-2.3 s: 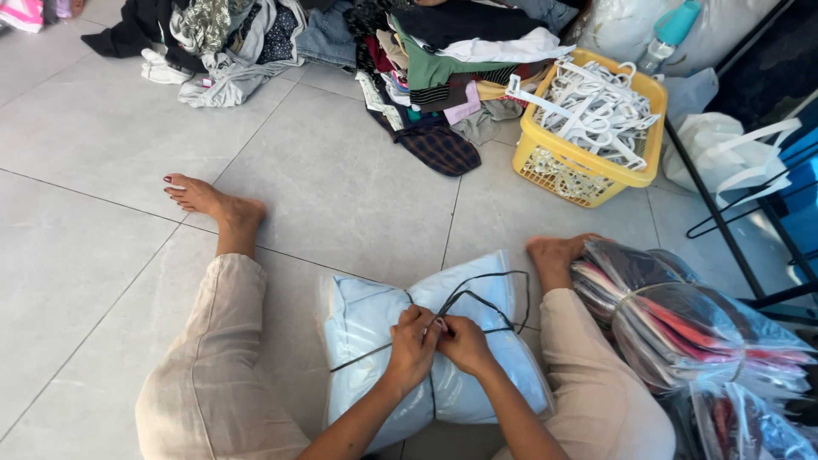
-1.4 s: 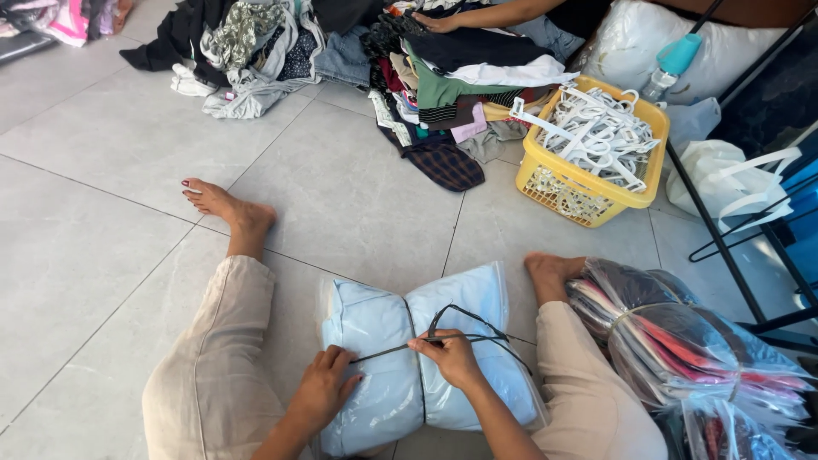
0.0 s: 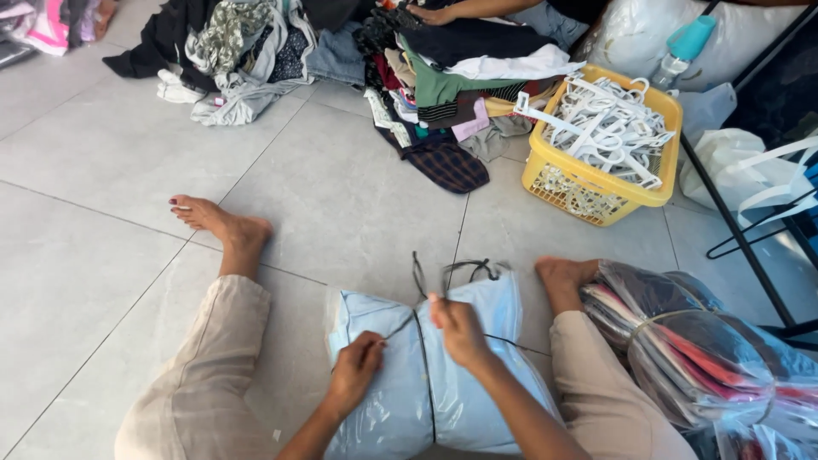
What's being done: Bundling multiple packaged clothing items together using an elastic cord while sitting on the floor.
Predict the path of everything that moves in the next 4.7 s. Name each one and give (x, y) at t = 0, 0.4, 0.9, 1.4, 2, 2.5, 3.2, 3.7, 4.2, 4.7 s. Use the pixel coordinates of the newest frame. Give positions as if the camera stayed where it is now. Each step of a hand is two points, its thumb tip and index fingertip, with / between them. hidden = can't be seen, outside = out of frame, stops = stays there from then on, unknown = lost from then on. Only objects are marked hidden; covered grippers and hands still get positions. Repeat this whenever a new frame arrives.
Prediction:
bundle of plastic-wrapped clothes: (432, 371) (431, 371) (434, 378) (428, 375) (420, 372) (423, 372) (421, 369) (431, 367) (414, 359) (410, 356)
black elastic cord: (419, 313) (410, 330) (417, 348) (422, 346) (410, 346) (411, 348) (419, 337) (428, 345) (421, 330) (416, 332)
left hand: (378, 349)/(385, 347) (399, 361)/(394, 361) (195, 223)/(179, 237) (234, 215)/(162, 222) (399, 351)/(395, 378) (402, 355)/(408, 368) (412, 333)/(425, 350) (411, 298)/(405, 299) (381, 291)/(382, 296) (356, 311)/(367, 319)
right hand: (439, 305)/(443, 335) (368, 319)/(381, 358) (313, 342)/(327, 376) (313, 400)/(323, 358) (432, 342)/(441, 339) (424, 328)/(430, 327) (462, 293)/(458, 300) (487, 360)/(484, 368) (465, 336)/(462, 344) (466, 317)/(461, 326)

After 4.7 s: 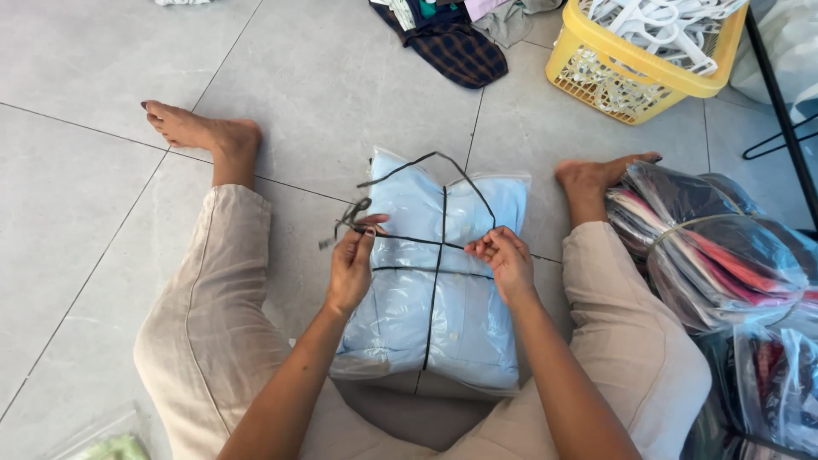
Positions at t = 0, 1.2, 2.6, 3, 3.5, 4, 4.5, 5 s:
bundle of plastic-wrapped clothes: (435, 275) (434, 276) (444, 282) (446, 282) (437, 285) (438, 291) (445, 244) (440, 310)
black elastic cord: (440, 249) (432, 270) (444, 278) (445, 279) (437, 284) (438, 291) (439, 318) (443, 294)
left hand: (373, 229)/(386, 238) (427, 286)/(433, 307) (367, 273)/(372, 281) (361, 275)/(372, 287) (369, 275)/(373, 281) (365, 275)/(372, 290) (371, 264)/(381, 281) (395, 267)/(406, 284)
right hand: (493, 230)/(488, 240) (424, 179)/(425, 195) (532, 275)/(525, 285) (533, 277)/(526, 285) (503, 290)/(498, 292) (499, 286)/(493, 288) (508, 256)/(494, 257) (481, 292)/(479, 309)

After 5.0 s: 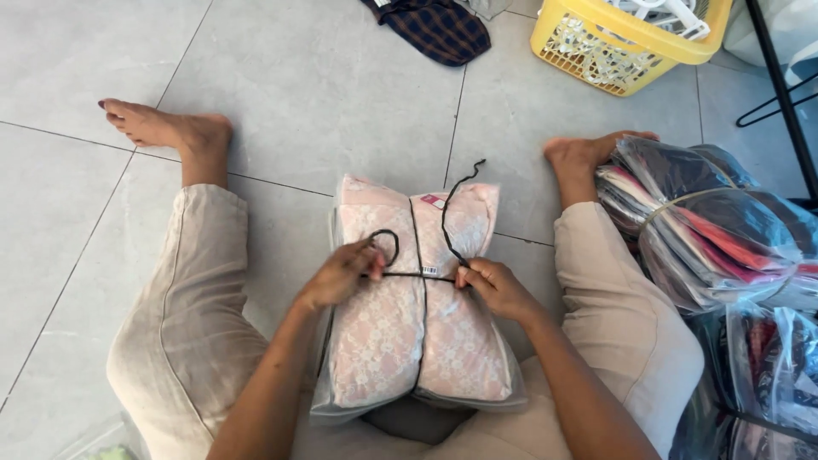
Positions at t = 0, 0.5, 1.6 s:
left hand: (371, 251)/(383, 267) (455, 275)/(452, 275) (389, 263)/(407, 227)
right hand: (461, 271)/(460, 287) (429, 265)/(426, 284) (427, 260)/(404, 284)

